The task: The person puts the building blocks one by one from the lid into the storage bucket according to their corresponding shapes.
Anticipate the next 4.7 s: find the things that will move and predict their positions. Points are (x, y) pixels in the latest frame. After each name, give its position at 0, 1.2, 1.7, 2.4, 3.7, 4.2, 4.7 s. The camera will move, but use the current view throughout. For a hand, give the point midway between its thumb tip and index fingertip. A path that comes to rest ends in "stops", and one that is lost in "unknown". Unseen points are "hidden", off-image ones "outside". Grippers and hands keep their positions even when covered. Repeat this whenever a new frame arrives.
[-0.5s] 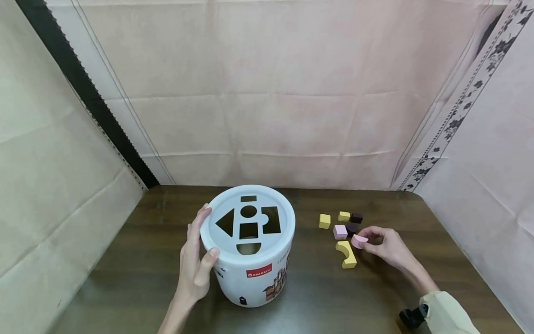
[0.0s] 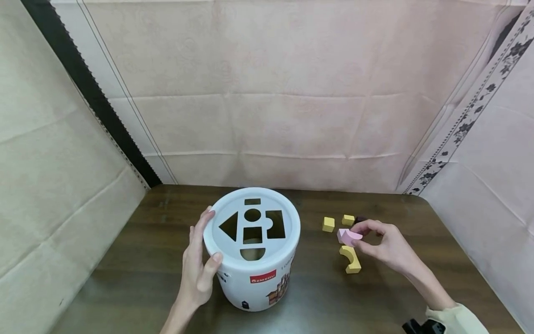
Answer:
pink semicircle block: (351, 238) (269, 237) (254, 246) hidden hidden hidden hidden
right hand: (350, 239) (268, 239) (250, 250) (314, 210) (361, 230) (357, 232) (356, 232)

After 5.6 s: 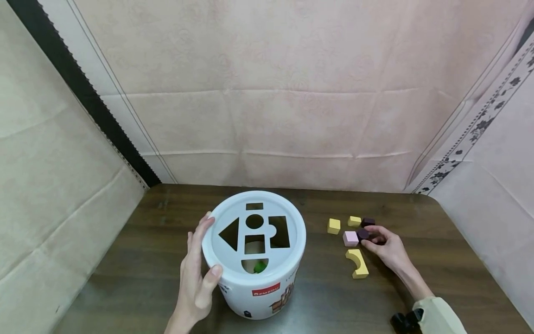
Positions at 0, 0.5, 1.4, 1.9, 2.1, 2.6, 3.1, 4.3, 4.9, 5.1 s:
dark purple cylinder block: (363, 236) (365, 235) (343, 222) (310, 214) (294, 214) (269, 216) (254, 217) hidden hidden hidden
right hand: (362, 235) (364, 233) (343, 220) (311, 212) (297, 211) (271, 215) (257, 216) (360, 196) (380, 217) (377, 219)

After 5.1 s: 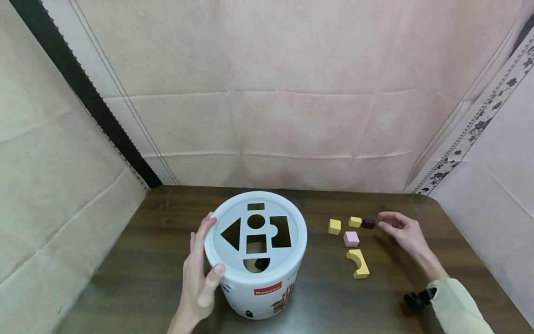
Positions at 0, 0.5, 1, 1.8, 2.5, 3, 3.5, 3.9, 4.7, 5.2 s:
dark brown rectangular block: (368, 224) (368, 223) (368, 223) (367, 218) (355, 210) (337, 204) (316, 201) (288, 196) (253, 202) hidden
right hand: (378, 219) (373, 220) (372, 223) (370, 218) (359, 210) (342, 204) (323, 200) (297, 195) (260, 201) (275, 187)

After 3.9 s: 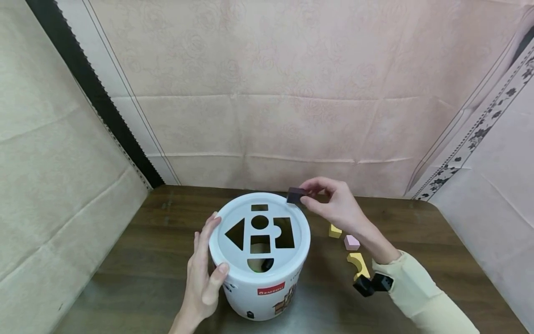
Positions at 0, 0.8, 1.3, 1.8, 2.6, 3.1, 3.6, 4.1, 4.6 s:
dark brown rectangular block: (296, 196) (260, 202) hidden hidden hidden hidden hidden hidden hidden
right hand: (300, 197) (264, 201) (279, 188) (339, 195) (368, 255) (366, 264) stops

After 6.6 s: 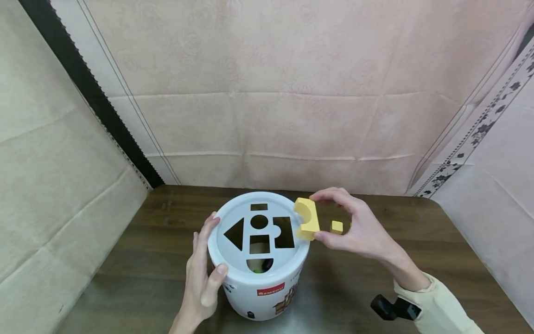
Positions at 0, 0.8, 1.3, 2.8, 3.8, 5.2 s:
yellow arch block: (309, 219) (289, 223) (284, 231) hidden hidden hidden
right hand: (312, 218) (292, 222) (292, 220) (360, 229) (356, 237) (352, 234)

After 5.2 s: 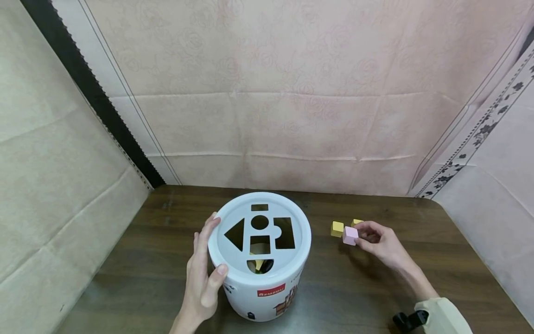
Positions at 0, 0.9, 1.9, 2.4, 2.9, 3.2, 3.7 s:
pink cube block: (350, 236) (342, 224) (298, 224) (270, 231) (260, 238) hidden hidden
right hand: (353, 235) (348, 225) (303, 225) (275, 232) (265, 236) (280, 222) (335, 205)

